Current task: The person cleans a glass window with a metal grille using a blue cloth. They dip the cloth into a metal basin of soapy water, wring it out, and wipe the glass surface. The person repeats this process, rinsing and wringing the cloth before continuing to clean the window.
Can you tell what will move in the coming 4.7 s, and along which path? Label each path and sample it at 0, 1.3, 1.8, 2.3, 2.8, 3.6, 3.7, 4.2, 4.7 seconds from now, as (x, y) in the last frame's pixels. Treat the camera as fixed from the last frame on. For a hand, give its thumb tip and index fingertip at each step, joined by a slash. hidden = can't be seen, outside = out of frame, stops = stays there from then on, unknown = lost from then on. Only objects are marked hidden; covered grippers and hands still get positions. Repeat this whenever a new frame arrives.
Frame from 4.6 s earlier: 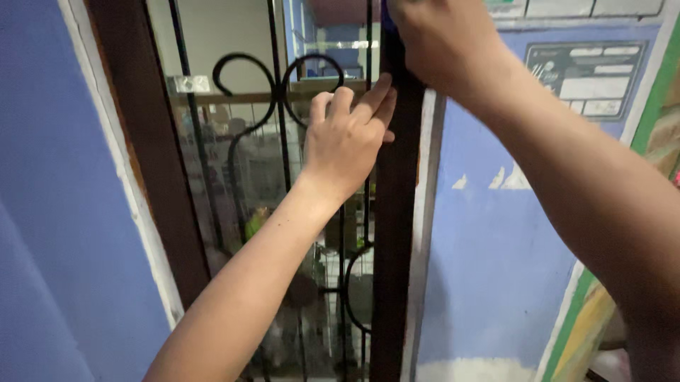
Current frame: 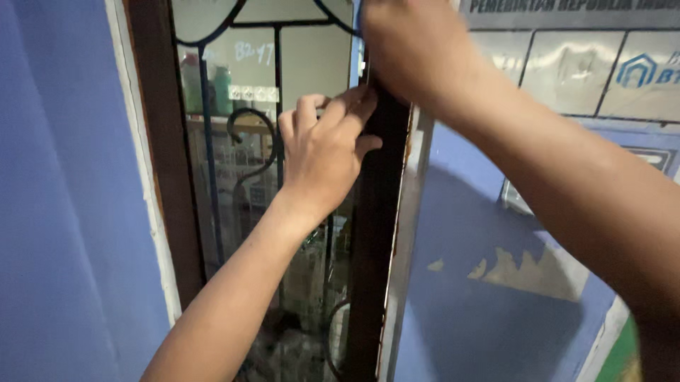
blue cleaning cloth: hidden (342, 217) (282, 363) outside outside outside outside outside outside
left hand: (374, 142)/(373, 102) (328, 259)/(338, 224) (264, 343)/(283, 332) outside outside outside outside outside outside

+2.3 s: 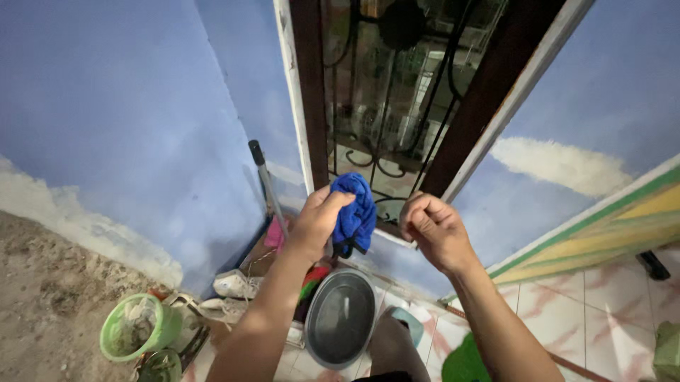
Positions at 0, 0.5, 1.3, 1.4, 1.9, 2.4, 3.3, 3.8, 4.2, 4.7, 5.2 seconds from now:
blue cleaning cloth: (354, 214) (321, 242) (319, 270) (330, 289) (347, 339) (330, 326) (336, 327) (326, 340) (320, 340) (325, 334) (329, 342)
left hand: (350, 194)/(359, 197) (318, 222)/(325, 227) (315, 254)/(318, 260) (328, 267)/(329, 278) (355, 319)/(355, 308) (324, 310)/(327, 309) (290, 335)/(287, 333) (283, 331)/(277, 334) (316, 347)/(313, 337) (322, 344)/(316, 331) (321, 343)/(321, 336)
right hand: (413, 211)/(410, 219) (363, 246)/(372, 242) (404, 292)/(397, 275) (398, 302)/(391, 274) (363, 330)/(348, 300) (342, 320)/(340, 306) (339, 324)/(339, 317) (329, 337)/(326, 326) (324, 345)/(322, 333) (328, 344)/(330, 332) (331, 343)/(333, 331)

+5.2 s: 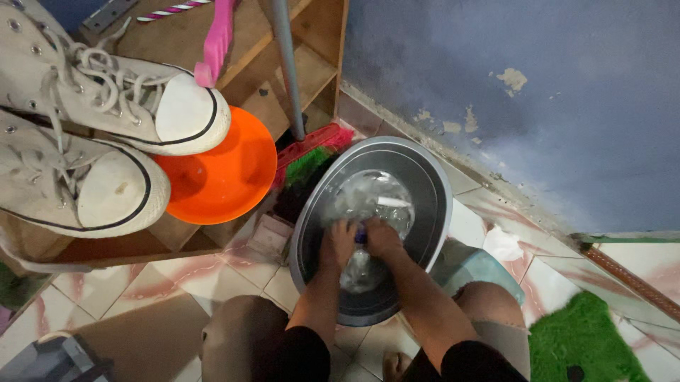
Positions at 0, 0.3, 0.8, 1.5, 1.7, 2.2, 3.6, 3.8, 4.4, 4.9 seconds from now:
blue cleaning cloth: (361, 233) (364, 225) (360, 228) (354, 203) (354, 228) (360, 225) (354, 227) (352, 227) (361, 237) (392, 204)
left hand: (346, 233)/(347, 222) (353, 234)/(347, 218) (338, 216)/(338, 209) (351, 229)/(353, 223) (352, 262)/(354, 257) (353, 246)/(342, 241) (360, 245)/(351, 225) (361, 250)/(352, 224) (373, 231)/(376, 214) (379, 209)/(385, 199)
right hand: (368, 236)/(373, 217) (370, 233)/(376, 219) (379, 242)/(379, 232) (379, 227)/(374, 220) (356, 263)/(355, 255) (365, 257)/(366, 246) (373, 251)/(378, 234) (370, 261)/(374, 256) (374, 219)/(369, 215) (410, 197)/(407, 195)

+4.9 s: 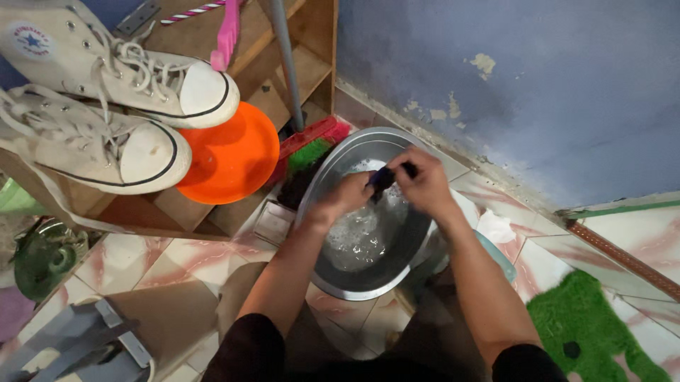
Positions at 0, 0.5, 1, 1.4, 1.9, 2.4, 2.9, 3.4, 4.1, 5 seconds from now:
blue cleaning cloth: (382, 178) (383, 173) (372, 183) (374, 187) (373, 199) (366, 189) (380, 195) (365, 189) (369, 187) (367, 169)
left hand: (373, 187)/(377, 178) (366, 182)/(366, 164) (368, 184)/(383, 168) (371, 196)/(380, 175) (362, 199)/(382, 176) (362, 189)/(362, 182) (368, 194)/(385, 170) (365, 202)/(364, 200) (359, 186)/(358, 183) (367, 171)/(362, 175)
right hand: (396, 168)/(393, 165) (426, 170)/(413, 155) (363, 208)/(362, 193) (378, 180)/(367, 182) (367, 213)/(369, 205) (370, 182)/(369, 174) (371, 208)/(377, 202) (372, 192)/(373, 176) (367, 198)/(374, 174) (368, 184)/(380, 171)

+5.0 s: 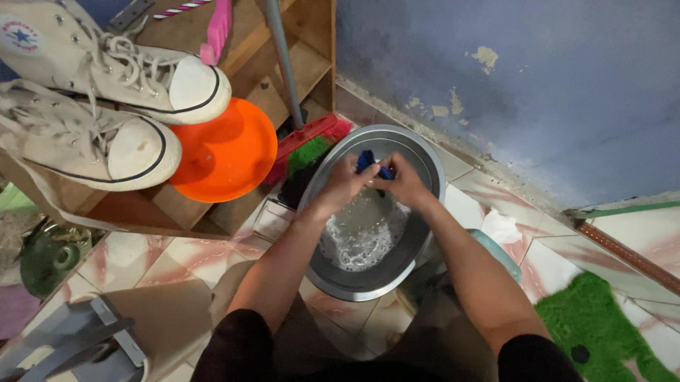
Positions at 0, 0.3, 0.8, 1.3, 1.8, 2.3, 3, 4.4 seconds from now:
blue cleaning cloth: (372, 167) (383, 167) (389, 176) (373, 182) (378, 167) (399, 189) (377, 161) (359, 214)
left hand: (372, 168)/(367, 172) (353, 167)/(356, 161) (387, 172)/(383, 170) (365, 178)/(370, 168) (351, 150)/(355, 148) (387, 185)/(383, 183) (365, 151)/(357, 142) (347, 240)/(344, 237)
right hand: (373, 182)/(385, 169) (412, 148)/(414, 147) (396, 161)/(399, 155) (392, 173)/(405, 160) (401, 182)/(407, 179) (395, 167)/(401, 165) (418, 152)/(412, 145) (364, 241)/(368, 236)

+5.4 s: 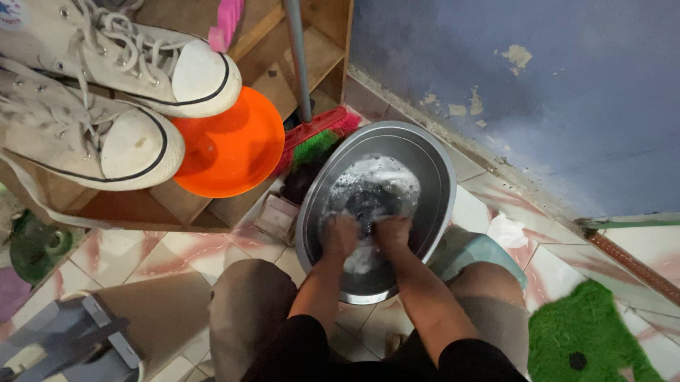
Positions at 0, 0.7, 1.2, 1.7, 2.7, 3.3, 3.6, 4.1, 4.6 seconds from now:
blue cleaning cloth: (368, 208) (364, 222) (382, 186) (376, 200) (368, 193) (390, 178) (390, 173) (389, 170) (402, 159)
left hand: (351, 237)/(349, 233) (343, 224)/(342, 213) (378, 171)/(375, 172) (374, 168)/(372, 171) (354, 201)/(354, 194) (382, 167)/(380, 156) (392, 166)/(379, 161) (396, 155)/(380, 152) (393, 176)/(393, 160)
right hand: (374, 237)/(375, 233) (382, 216)/(375, 206) (388, 179)/(392, 178) (383, 180)/(389, 172) (380, 193)/(381, 186) (411, 174)/(415, 166) (401, 170)/(405, 162) (395, 162)/(396, 155) (419, 154)/(420, 144)

